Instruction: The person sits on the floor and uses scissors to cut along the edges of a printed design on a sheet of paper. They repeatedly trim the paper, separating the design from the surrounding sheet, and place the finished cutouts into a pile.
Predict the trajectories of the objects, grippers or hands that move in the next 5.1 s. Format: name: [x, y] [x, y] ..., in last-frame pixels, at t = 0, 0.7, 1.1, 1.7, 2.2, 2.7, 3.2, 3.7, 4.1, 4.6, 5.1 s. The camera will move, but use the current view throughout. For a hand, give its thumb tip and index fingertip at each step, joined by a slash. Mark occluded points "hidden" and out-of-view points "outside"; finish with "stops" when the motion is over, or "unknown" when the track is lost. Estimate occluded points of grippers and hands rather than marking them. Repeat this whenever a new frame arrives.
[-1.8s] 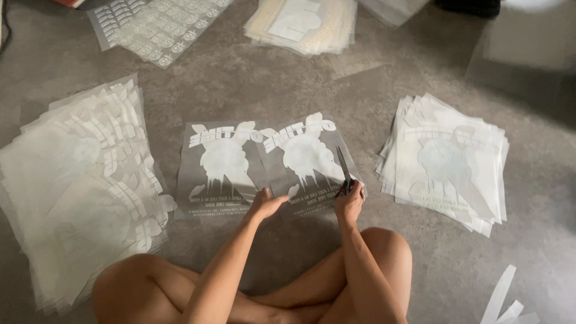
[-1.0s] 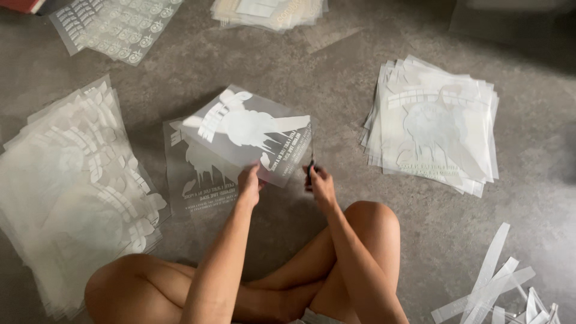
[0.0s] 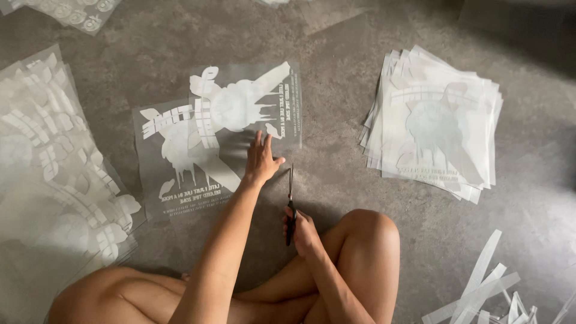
black-handled scissors: [291, 203] [287, 205] [284, 218] [280, 219] [280, 218] [280, 210] [279, 199] [275, 184] [271, 170] [265, 154] [260, 142]
translucent sheet with one printed design: [245, 108] [237, 133] [225, 153] [216, 158] stops
left hand: [282, 160]/[269, 138] [267, 169]/[261, 164] [274, 190]/[250, 177] [268, 192]/[232, 176] stops
right hand: [285, 205]/[283, 220] [282, 207]/[280, 221] [280, 220]/[280, 226] [279, 226]/[280, 229] [276, 228]/[279, 223] [276, 220]/[278, 216] [274, 208]/[277, 203] [273, 194]/[275, 190] [270, 179]/[270, 178] [265, 163]/[267, 164] [260, 150]/[264, 153]

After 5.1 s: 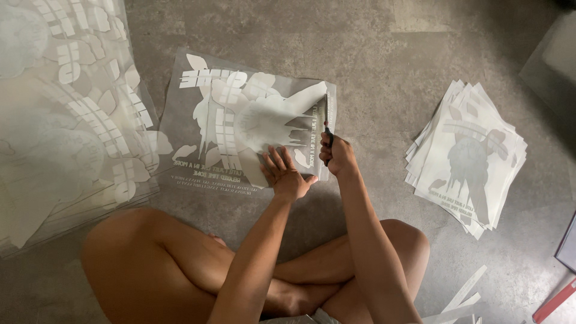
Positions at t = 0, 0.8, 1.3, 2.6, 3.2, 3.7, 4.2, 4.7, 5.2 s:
black-handled scissors: [327, 128] [325, 112] [340, 99] hidden [427, 182] [553, 238] [489, 223] [488, 223] [371, 189]
translucent sheet with one printed design: [270, 124] [269, 123] [269, 123] [302, 139] [356, 181] [485, 182] [471, 165] [472, 154] [472, 154]
translucent sheet with one printed design: [207, 126] [207, 126] [207, 126] [207, 126] [207, 126] [207, 126] [207, 126] [215, 117] [274, 126]
left hand: [314, 179]/[282, 149] [314, 179]/[282, 149] [314, 180]/[281, 150] [317, 178]/[326, 164] [336, 213]/[356, 205] [455, 170]/[439, 148] [370, 163]/[374, 152] [229, 156]/[203, 140] [281, 192]/[276, 167]
right hand: [323, 135]/[327, 139] [319, 116]/[323, 122] [330, 118]/[345, 101] unknown

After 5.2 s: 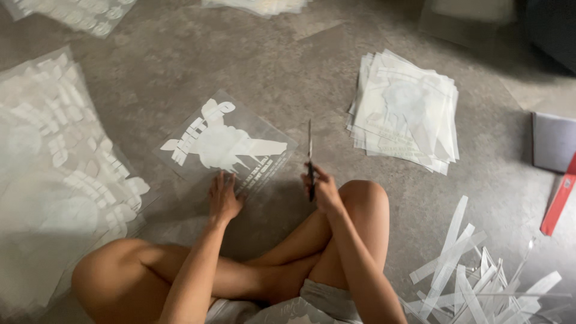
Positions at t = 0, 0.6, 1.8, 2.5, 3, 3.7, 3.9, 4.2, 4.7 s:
black-handled scissors: [311, 162] [287, 192] [271, 202] [272, 207] [270, 209] stops
translucent sheet with one printed design: [225, 147] [220, 170] [208, 153] stops
left hand: [244, 195]/[233, 176] [274, 195]/[246, 175] [259, 175]/[235, 159] [256, 183]/[229, 165] stops
right hand: [304, 176]/[306, 165] [286, 196]/[284, 204] [269, 206]/[270, 214] [268, 214]/[271, 213] [267, 216]/[270, 214] [265, 216]/[268, 213] stops

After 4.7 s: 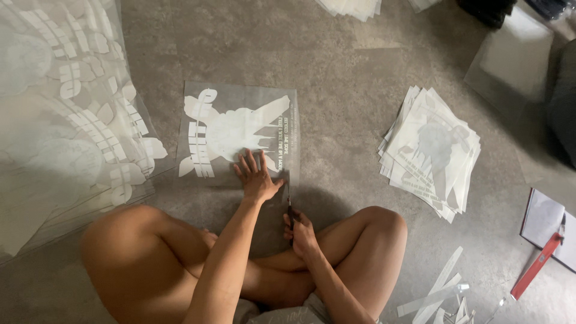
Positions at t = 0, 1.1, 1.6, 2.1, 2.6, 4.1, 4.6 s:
black-handled scissors: [290, 207] [291, 175] [291, 155] [291, 141] [291, 130] [394, 142] [474, 307]
translucent sheet with one printed design: [238, 133] [238, 132] [239, 133] [239, 134] [237, 134] [241, 124] [242, 102]
thin translucent offcut strip: hidden hidden hidden [300, 114] [300, 114] [392, 148] [473, 309]
left hand: [284, 182]/[260, 152] [288, 179]/[260, 151] [286, 178]/[261, 151] [286, 180]/[261, 151] [286, 180]/[261, 151] [270, 165]/[265, 146] [256, 138]/[260, 116]
right hand: [285, 214]/[288, 208] [287, 180]/[288, 181] [286, 162]/[291, 167] [286, 148]/[291, 151] [286, 137]/[290, 139] [389, 162]/[398, 151] [469, 312]/[475, 315]

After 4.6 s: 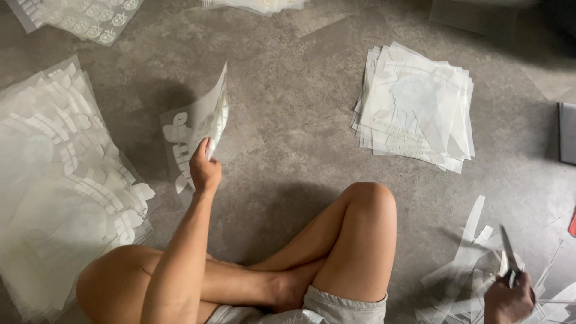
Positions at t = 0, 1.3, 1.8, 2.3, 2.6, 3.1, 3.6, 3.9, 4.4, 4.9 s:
black-handled scissors: [512, 263] [476, 143] [446, 155] [238, 140] [126, 183] [128, 194] [143, 202] [149, 195] [159, 191] [292, 202]
translucent sheet with one printed design: [198, 131] [423, 107] [422, 113] stops
long translucent sheet with two printed designs: [56, 189] [56, 189] [56, 189] [56, 189] [62, 202] [56, 159] [68, 209] [69, 199] [68, 195] [70, 199]
left hand: [213, 159]/[209, 138] [396, 107]/[402, 106] [296, 167]/[307, 157] [119, 232]/[115, 221] [67, 275]/[55, 266] [66, 250]/[20, 244] [70, 279]/[33, 304] [55, 266]/[36, 268] [24, 251]/outside [27, 271]/[14, 269]
right hand: [509, 270]/[516, 271] [443, 135]/[457, 142] [426, 153]/[428, 160] [238, 159]/[247, 148] [141, 194]/[138, 173] [136, 198]/[138, 186] [149, 219]/[153, 207] [159, 211]/[163, 201] [155, 211]/[170, 200] [287, 217]/[290, 209]

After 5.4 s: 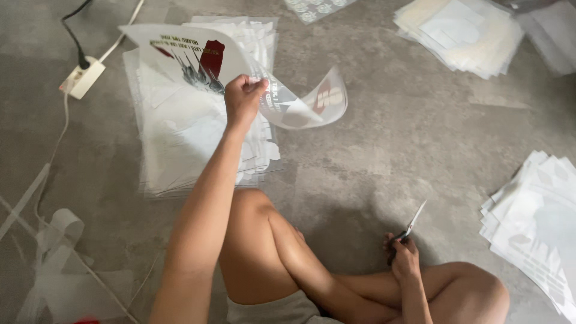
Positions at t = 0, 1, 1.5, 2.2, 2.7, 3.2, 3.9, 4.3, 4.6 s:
black-handled scissors: [407, 231] [406, 224] [418, 209] [397, 230] [395, 234] [390, 230] stops
long translucent sheet with two printed designs: [243, 76] [320, 153] [321, 149] [306, 135] stops
left hand: [266, 84]/[250, 97] [346, 197]/[340, 205] [366, 202]/[363, 204] [359, 185]/[345, 188] [376, 196]/[350, 192] [372, 197]/[352, 198] [386, 203]/[376, 204] [389, 208]/[379, 206] [387, 208]/[376, 206]
right hand: [393, 241]/[395, 240] [390, 226]/[396, 230] [403, 218]/[412, 214] [395, 233]/[388, 242] [394, 233]/[386, 244] [388, 233]/[383, 239] [389, 235]/[385, 241] stops

